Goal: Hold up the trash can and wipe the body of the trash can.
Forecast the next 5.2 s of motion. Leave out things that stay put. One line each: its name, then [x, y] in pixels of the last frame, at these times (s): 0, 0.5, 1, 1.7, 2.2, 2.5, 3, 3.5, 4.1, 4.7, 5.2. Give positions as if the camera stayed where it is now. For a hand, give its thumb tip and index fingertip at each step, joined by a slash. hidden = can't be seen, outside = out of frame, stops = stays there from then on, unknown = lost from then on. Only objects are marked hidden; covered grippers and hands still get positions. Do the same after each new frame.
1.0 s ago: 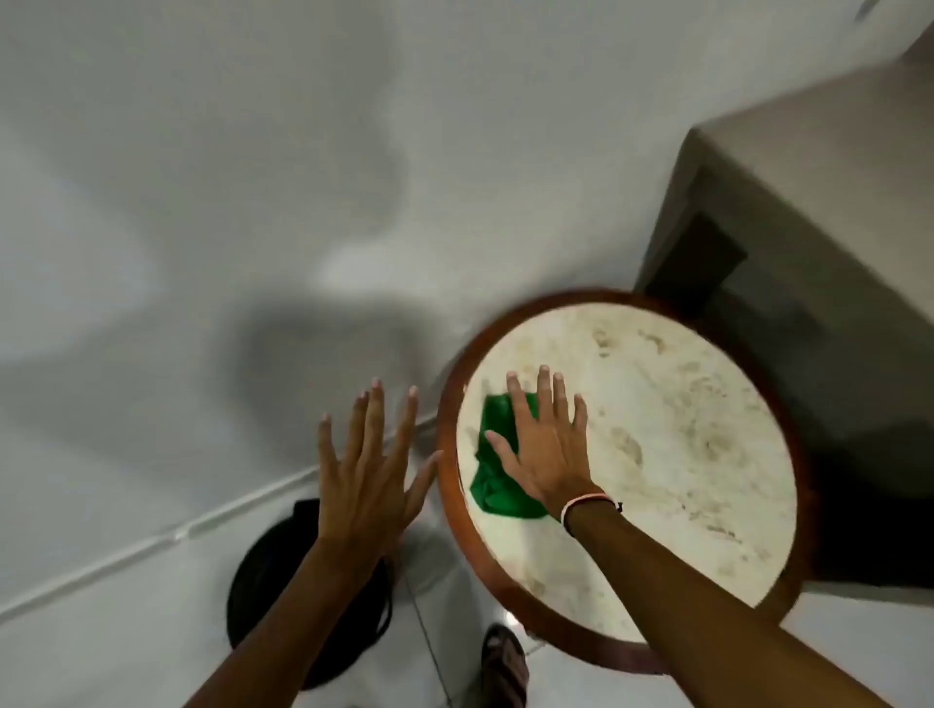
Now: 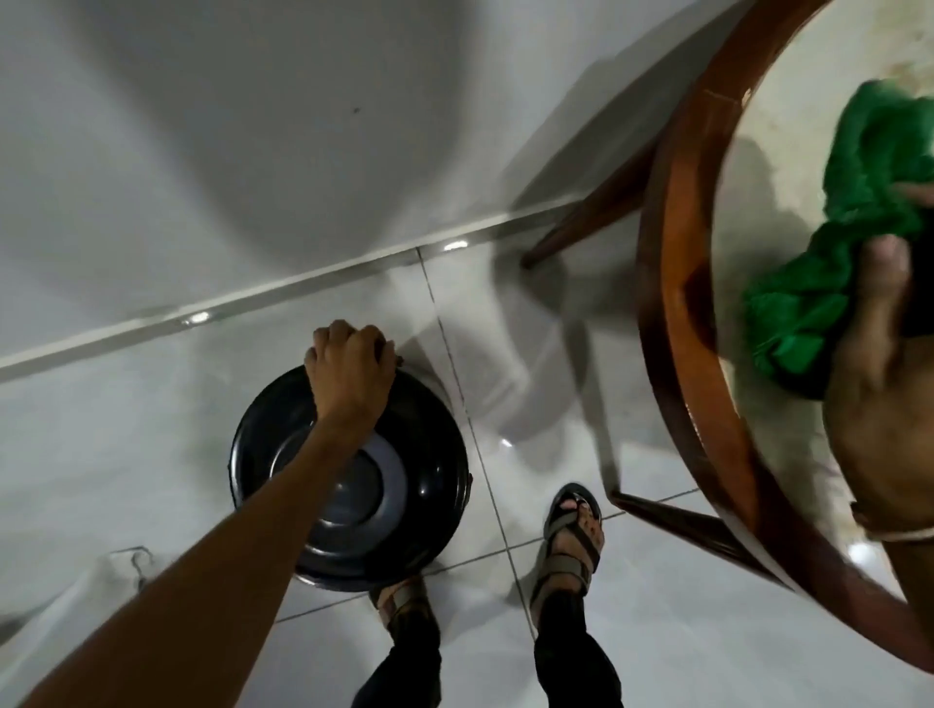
green cloth: [854, 248] [298, 511] [322, 471] [279, 476] [401, 443] [340, 502] [361, 470] [383, 486] [315, 513] [289, 556] [317, 539]
black pedal trash can: [352, 479] [311, 542] [291, 530] [308, 519] [301, 517] [295, 545] [298, 585] [290, 589] [273, 610] [281, 615] [300, 625]
left hand: [382, 345]/[372, 352] [234, 545]/[232, 503] [184, 517]/[173, 471] [194, 491]/[187, 445] [194, 480]/[209, 450] [277, 493]/[287, 459] [333, 571]/[321, 508] [190, 556]/[175, 521] [224, 599]/[206, 552] [244, 609]/[219, 563] [293, 608]/[268, 560]
right hand: [898, 246]/[905, 197] [299, 517]/[290, 485] [315, 481]/[314, 445] [274, 511]/[258, 482] [388, 439]/[405, 427] [331, 531]/[322, 487] [378, 458]/[366, 451] [381, 482]/[387, 474] [293, 521]/[298, 503] [288, 598]/[267, 559] [303, 551]/[283, 526]

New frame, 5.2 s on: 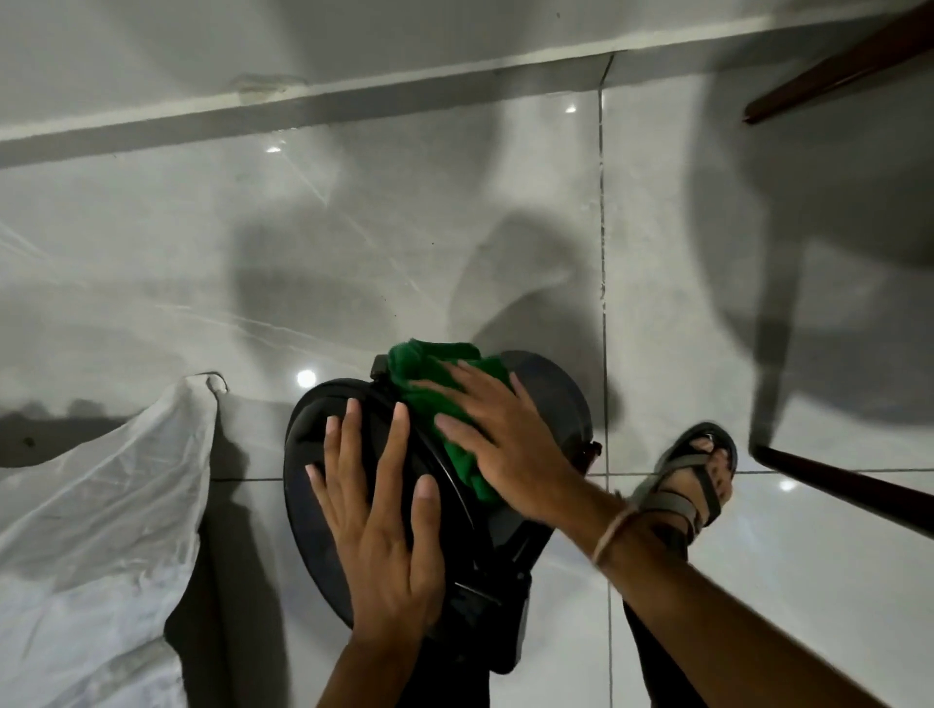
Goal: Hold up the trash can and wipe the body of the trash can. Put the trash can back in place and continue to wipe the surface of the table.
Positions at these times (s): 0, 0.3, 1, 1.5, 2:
green cloth: [450, 401] [557, 412] [547, 387] [864, 198] hidden
black pedal trash can: [438, 504] [445, 498] [443, 534] [545, 439] [643, 349]
left hand: [418, 477]/[389, 410] [420, 471]/[397, 403] [406, 476]/[402, 417] [555, 256]/[493, 259] outside
right hand: [433, 411]/[407, 375] [540, 408]/[533, 376] [544, 377]/[549, 369] outside/[905, 181] unknown

